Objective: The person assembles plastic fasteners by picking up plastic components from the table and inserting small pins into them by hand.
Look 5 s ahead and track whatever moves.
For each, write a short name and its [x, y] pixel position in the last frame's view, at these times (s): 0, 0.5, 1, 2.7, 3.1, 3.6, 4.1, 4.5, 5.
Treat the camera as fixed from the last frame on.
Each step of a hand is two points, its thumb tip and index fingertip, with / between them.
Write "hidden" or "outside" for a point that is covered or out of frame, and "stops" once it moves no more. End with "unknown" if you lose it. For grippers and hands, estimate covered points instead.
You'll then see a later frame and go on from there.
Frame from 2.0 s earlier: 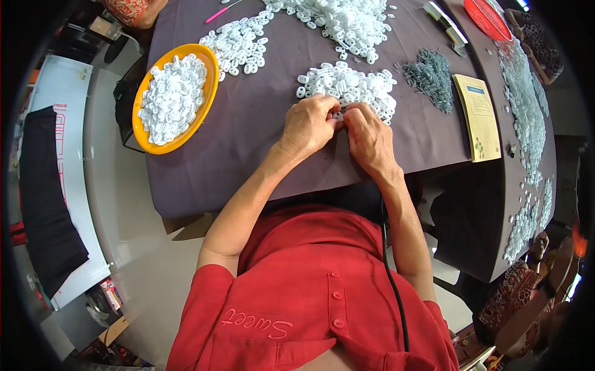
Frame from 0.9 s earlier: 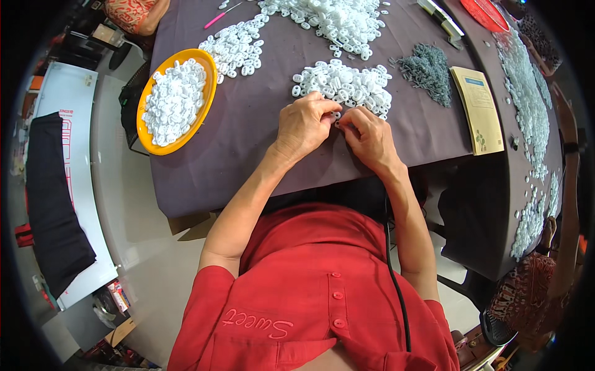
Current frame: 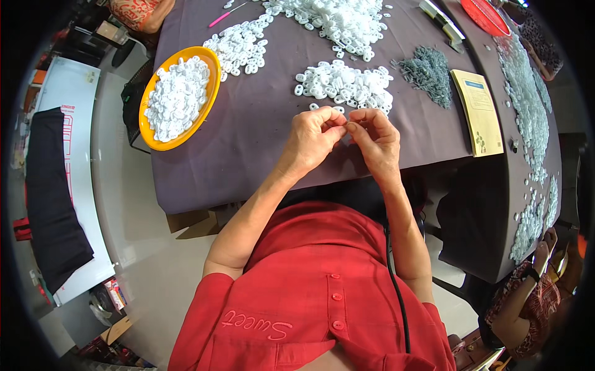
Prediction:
small white plastic insert: [345, 124] [349, 130] [341, 135] [333, 146] [335, 144] [337, 142] [340, 140] [350, 142] [349, 143]
white oval plastic fastener shell: [338, 109] [338, 109] [338, 109] [338, 109] [338, 109] [338, 113] [355, 121] [369, 124] [366, 127]
left hand: [345, 127]/[344, 125] [348, 131]/[349, 126] [338, 136]/[339, 135] [333, 144]/[334, 147] [333, 143]/[334, 146] unknown
right hand: [351, 125]/[352, 118] [360, 129]/[359, 125] [355, 138]/[352, 134] [341, 146]/[338, 138] [340, 141]/[336, 142] [340, 115]/[338, 106] [358, 122]/[355, 116] [372, 129]/[367, 123] [369, 128]/[362, 119]

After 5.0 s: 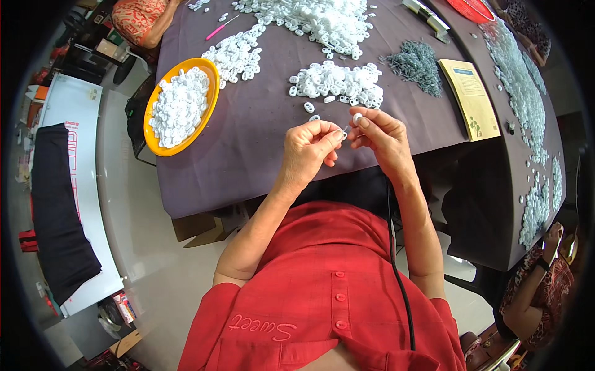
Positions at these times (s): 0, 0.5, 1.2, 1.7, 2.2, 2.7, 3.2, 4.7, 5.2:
white oval plastic fastener shell: [357, 118] [352, 121] [344, 123] [344, 123] [348, 131] [346, 134] [344, 136] stops
right hand: [361, 119]/[353, 112] [359, 122]/[354, 115] [349, 128]/[345, 117] [348, 129]/[345, 119] [344, 141]/[342, 121] [340, 142]/[340, 122] [339, 143]/[337, 127] stops

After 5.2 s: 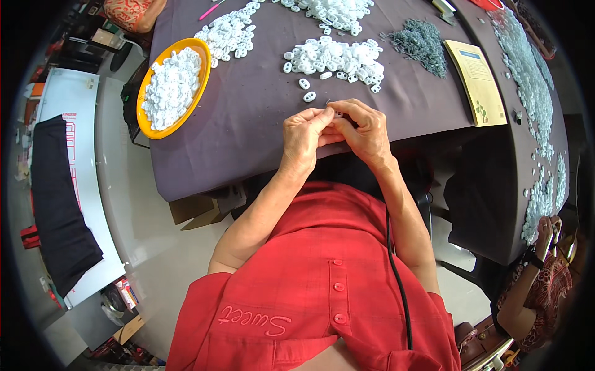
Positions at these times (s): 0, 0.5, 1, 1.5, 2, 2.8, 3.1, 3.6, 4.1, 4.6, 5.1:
left hand: [327, 108]/[335, 113] [326, 104]/[332, 110] [184, 70]/[180, 73] [208, 68]/[202, 68] [326, 74]/[329, 71] [340, 87]/[340, 84] [337, 84]/[335, 85] [337, 90]/[337, 95] [336, 100]/[339, 102] [342, 104]/[343, 104] [333, 102]/[335, 95]
right hand: [336, 117]/[334, 105] [337, 119]/[334, 104] [351, 101]/[348, 93] [336, 101]/[338, 101] [340, 107]/[341, 103] [346, 104]/[347, 100] [352, 99]/[353, 95] [348, 96]/[347, 97] [349, 103]/[348, 100] [349, 105]/[348, 100] [349, 107]/[352, 92]

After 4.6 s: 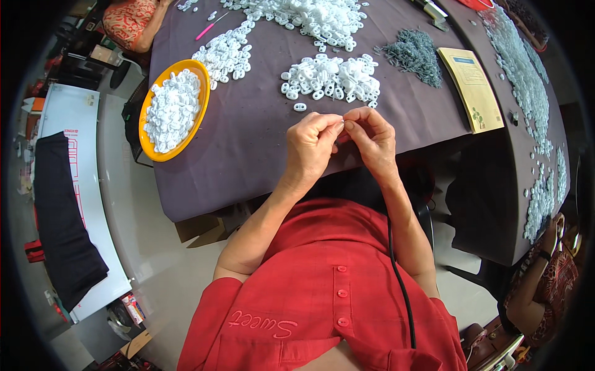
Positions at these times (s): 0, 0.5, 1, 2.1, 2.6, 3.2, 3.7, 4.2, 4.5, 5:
small white plastic insert: [335, 123] [334, 124] [337, 123] [343, 119] [335, 124] [301, 135] [306, 133] [322, 135] stops
white oval plastic fastener shell: hidden hidden hidden hidden hidden [330, 137] [328, 134] [336, 121] [333, 124] [331, 125]
small grey pin: hidden [339, 124] [340, 124] hidden hidden [305, 131] [310, 131] [326, 130] stops
left hand: [340, 123]/[341, 123] [331, 121]/[333, 114] [334, 122]/[336, 118] [340, 119]/[338, 113] [334, 125]/[333, 120] [298, 132]/[299, 129] [303, 132]/[304, 128] [319, 131]/[320, 129] stops
right hand: [347, 124]/[346, 118] [347, 126]/[349, 110] [347, 126]/[350, 108] [352, 123]/[354, 111] [342, 128]/[343, 128] [362, 108]/[358, 103] [333, 136]/[335, 128] [339, 121]/[339, 115] [338, 124]/[338, 118] [336, 125]/[335, 120]

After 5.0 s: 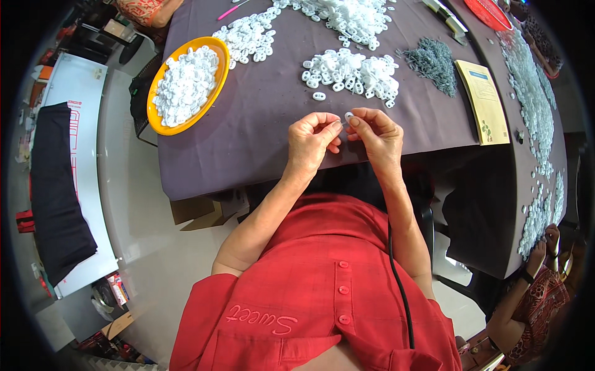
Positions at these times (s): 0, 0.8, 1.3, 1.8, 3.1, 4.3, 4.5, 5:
left hand: [338, 122]/[338, 120] [341, 120]/[341, 119] [346, 118]/[347, 118] [348, 111]/[349, 112] [349, 111]/[354, 116] [352, 123]/[355, 128] stops
right hand: [353, 118]/[353, 113] [353, 120]/[351, 113] [356, 117]/[354, 112] [356, 122]/[360, 105] [353, 126]/[355, 108] [365, 124]/[357, 113] [364, 126]/[356, 114] [355, 136]/[354, 116]

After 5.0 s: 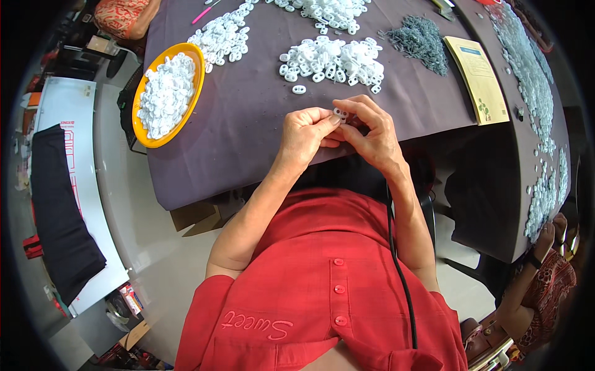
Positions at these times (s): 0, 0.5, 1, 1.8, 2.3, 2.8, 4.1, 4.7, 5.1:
small white plastic insert: hidden [344, 121] [331, 117] [329, 110] stops
white oval plastic fastener shell: [340, 114] [347, 107] [347, 102] [345, 99] [322, 80] [320, 85] [315, 78] stops
left hand: [336, 114]/[342, 118] [339, 116]/[343, 120] [329, 115]/[323, 118] [345, 100]/[347, 98] [321, 81]/[323, 78] [318, 86]/[320, 83] [307, 78]/[313, 78] [307, 73]/[313, 77] [311, 76]/[318, 79]
right hand: [342, 127]/[338, 106] [353, 110]/[346, 100] [354, 107]/[351, 96] [353, 103]/[349, 95] [419, 47]/[417, 42] [455, 22]/[461, 23] [338, 83]/[337, 81] [332, 89]/[331, 83] [333, 87]/[331, 81]

